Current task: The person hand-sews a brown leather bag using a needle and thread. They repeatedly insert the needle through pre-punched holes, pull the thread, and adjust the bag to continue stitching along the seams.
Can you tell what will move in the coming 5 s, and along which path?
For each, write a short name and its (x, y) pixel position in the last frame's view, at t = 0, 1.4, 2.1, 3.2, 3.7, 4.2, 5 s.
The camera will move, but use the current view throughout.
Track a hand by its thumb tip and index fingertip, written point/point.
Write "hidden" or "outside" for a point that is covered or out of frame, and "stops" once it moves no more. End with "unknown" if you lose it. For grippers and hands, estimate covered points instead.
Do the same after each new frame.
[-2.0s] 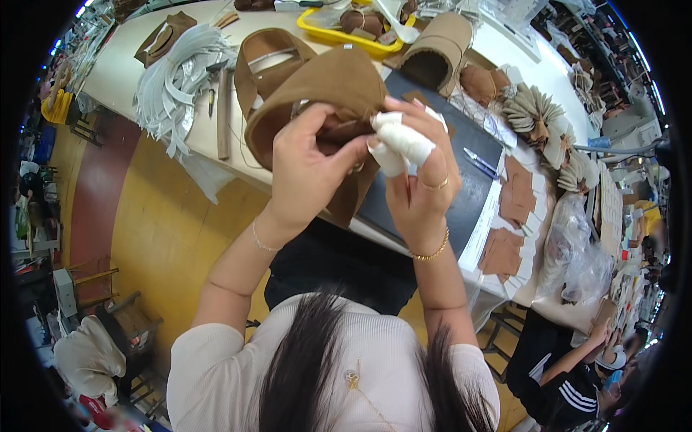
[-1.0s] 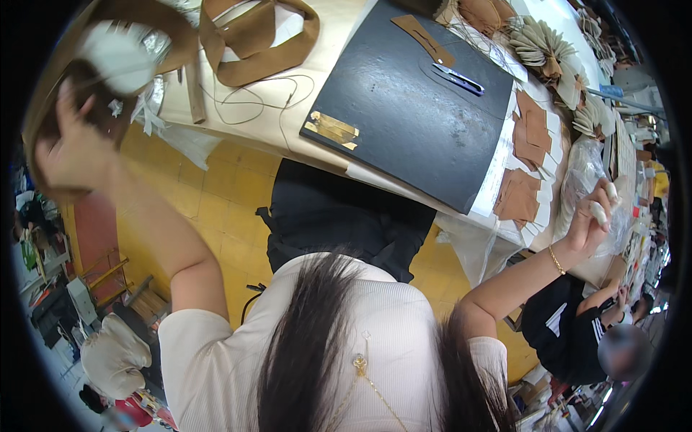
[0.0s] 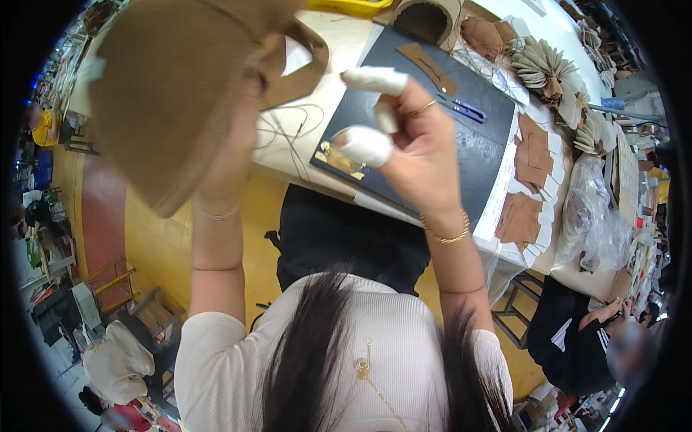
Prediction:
brown suede leather bag: (178, 92) (271, 77) (297, 81) (336, 200) (334, 187) (324, 179) (321, 163)
sewing needle with brown thread: (362, 108) (493, 160) (346, 137) hidden hidden (368, 196) (373, 167)
left hand: (240, 76)/(227, 58) (303, 104)/(303, 79) (319, 134)/(304, 92) (329, 227)/(391, 263) (334, 213)/(387, 240) (326, 218)/(376, 236) (347, 193)/(376, 191)
right hand: (335, 137)/(347, 82) (497, 162)/(493, 133) (369, 186)/(366, 146) (376, 251)/(380, 228) (368, 244)/(377, 216) (475, 296)/(485, 226) (384, 181)/(392, 168)

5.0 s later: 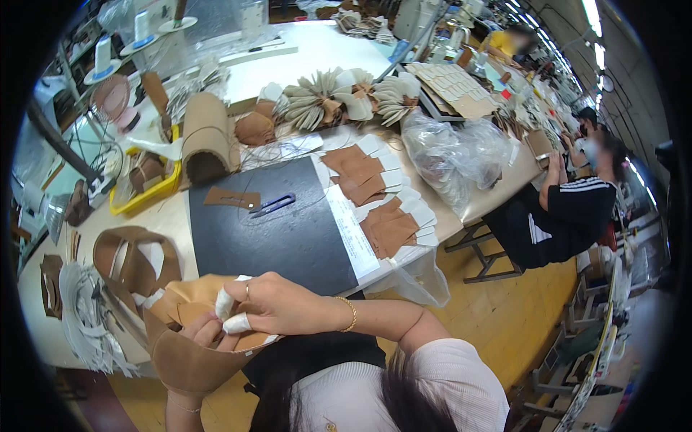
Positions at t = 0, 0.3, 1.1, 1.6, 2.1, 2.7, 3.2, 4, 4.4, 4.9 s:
brown suede leather bag: (200, 335) (199, 336) (215, 357) (215, 363) (231, 320) (226, 319) (227, 321) (229, 318) (227, 321) (236, 316)
sewing needle with brown thread: (222, 319) (246, 235) (252, 348) (251, 352) hidden hidden hidden hidden hidden hidden
left hand: (231, 339)/(239, 328) (225, 348)/(235, 344) (226, 374)/(240, 373) (233, 375)/(244, 378) (243, 348)/(239, 324) (248, 341)/(244, 325) (247, 342)/(247, 331) (256, 347)/(251, 336) (254, 350)/(249, 334) (257, 342)/(247, 339)
right hand: (234, 322)/(234, 309) (241, 234)/(242, 226) (282, 342)/(279, 327) (296, 347)/(271, 339) (275, 321)/(258, 310) (271, 322)/(249, 295) (311, 319)/(266, 295) unknown

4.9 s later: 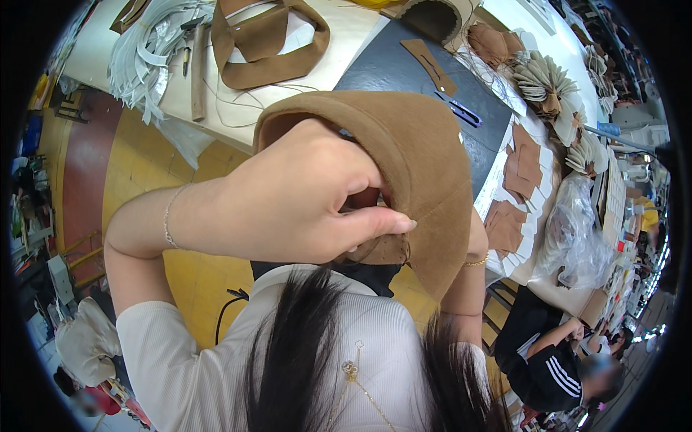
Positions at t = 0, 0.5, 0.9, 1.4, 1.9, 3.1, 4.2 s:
brown suede leather bag: (395, 171) (396, 175) (395, 165) (373, 122) (351, 53) (346, 71) (389, 144)
sewing needle with brown thread: hidden hidden hidden hidden (376, 159) (468, 161) hidden
left hand: (391, 221)/(373, 204) (401, 227)/(388, 207) (405, 214)/(393, 193) (402, 168)/(388, 159) (389, 109)/(382, 84) (391, 130)/(389, 106) (427, 134)/(411, 132)
right hand: (419, 247)/(403, 176) (419, 237)/(396, 171) (418, 221)/(396, 163) (484, 161)/(495, 149) (369, 185)/(399, 152) (485, 176)/(461, 151) (398, 161)/(384, 120)

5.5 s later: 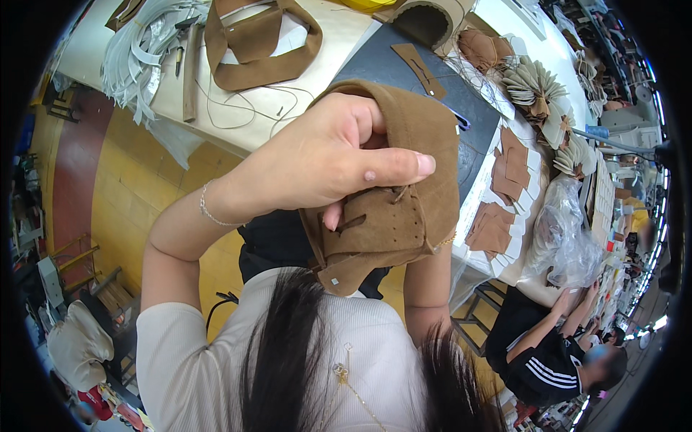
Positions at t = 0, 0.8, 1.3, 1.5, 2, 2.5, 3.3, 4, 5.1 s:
brown suede leather bag: (389, 178) (389, 170) (395, 176) (399, 175) (402, 177) (403, 183) (407, 175) (411, 172) (339, 81)
left hand: (435, 167)/(419, 158) (435, 156)/(419, 150) (440, 160)/(418, 165) (439, 184)/(418, 168) (422, 194)/(421, 176) (429, 200)/(426, 187) (432, 202)/(424, 189) (428, 202)/(403, 186) (365, 129)/(363, 85)
right hand: (397, 165)/(377, 139) (411, 153)/(396, 130) (408, 164)/(382, 145) (412, 202)/(395, 145) (407, 204)/(388, 148) (404, 205)/(382, 156) (395, 188)/(382, 156) (409, 178)/(397, 145) (397, 154)/(437, 105)

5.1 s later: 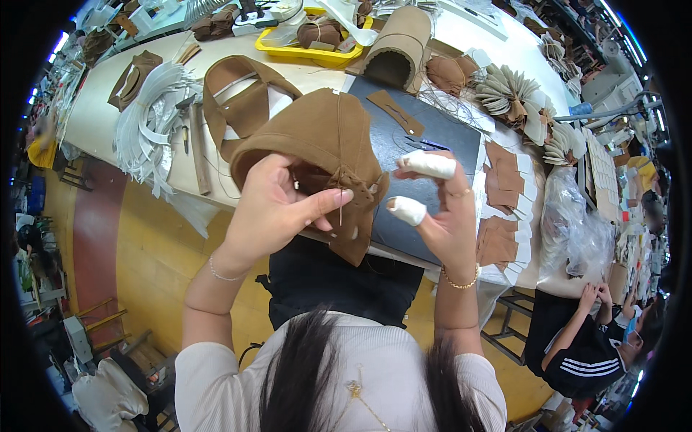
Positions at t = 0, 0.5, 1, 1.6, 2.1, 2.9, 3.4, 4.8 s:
brown suede leather bag: (319, 157) (214, 142) (260, 132) (279, 108) (129, 113) (223, 113) (210, 112) (221, 119)
sewing needle with brown thread: (341, 212) (239, 202) (281, 184) (323, 148) (553, 190) (253, 163) (459, 256) (571, 234)
left hand: (346, 193)/(339, 154) (225, 190)/(217, 165) (285, 179)/(275, 155) (321, 147)/(312, 121) (144, 114)/(137, 112) (243, 144)/(227, 124) (241, 115)/(222, 105) (207, 116)/(211, 97)
right hand: (380, 204)/(403, 155) (447, 165)/(448, 126) (303, 199)/(299, 181) (327, 153)/(338, 142) (552, 204)/(563, 185) (261, 179)/(267, 160) (500, 274)/(495, 229) (577, 234)/(566, 228)

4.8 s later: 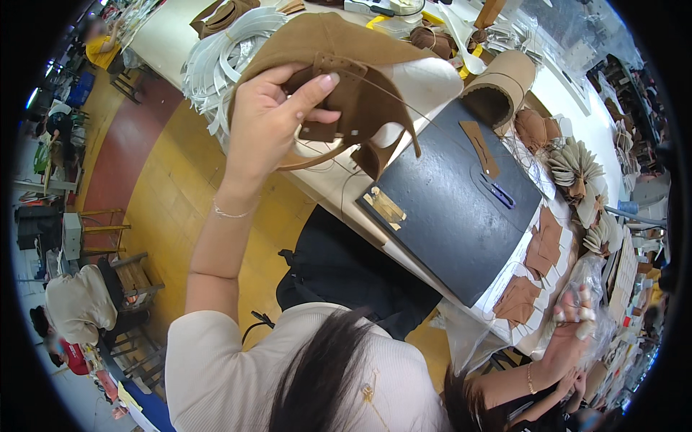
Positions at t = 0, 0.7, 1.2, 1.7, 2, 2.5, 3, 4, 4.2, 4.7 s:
brown suede leather bag: (341, 86) (415, 110) (402, 134) (419, 123) (452, 141) (468, 162) (453, 163) (418, 105) (424, 108) (421, 110)
sewing needle with brown thread: (584, 319) (507, 188) (456, 140) (470, 185) (448, 238) (453, 311) (446, 284) (493, 184) (466, 157) (452, 161)
left hand: (330, 77)/(336, 59) (412, 89)/(418, 75) (430, 123)/(433, 120) (422, 112)/(432, 107) (436, 119)/(447, 126) (481, 134)/(467, 164) (475, 155)/(461, 173) (443, 121)/(437, 90) (445, 131)/(438, 99) (442, 157)/(431, 121)
right hand: (589, 321)/(581, 311) (503, 204)/(514, 165) (458, 182)/(472, 170) (450, 180)/(468, 156) (425, 229)/(438, 213) (402, 269)/(429, 248) (418, 235)/(434, 227) (487, 207)/(492, 175) (451, 200)/(469, 168) (446, 208)/(461, 177)

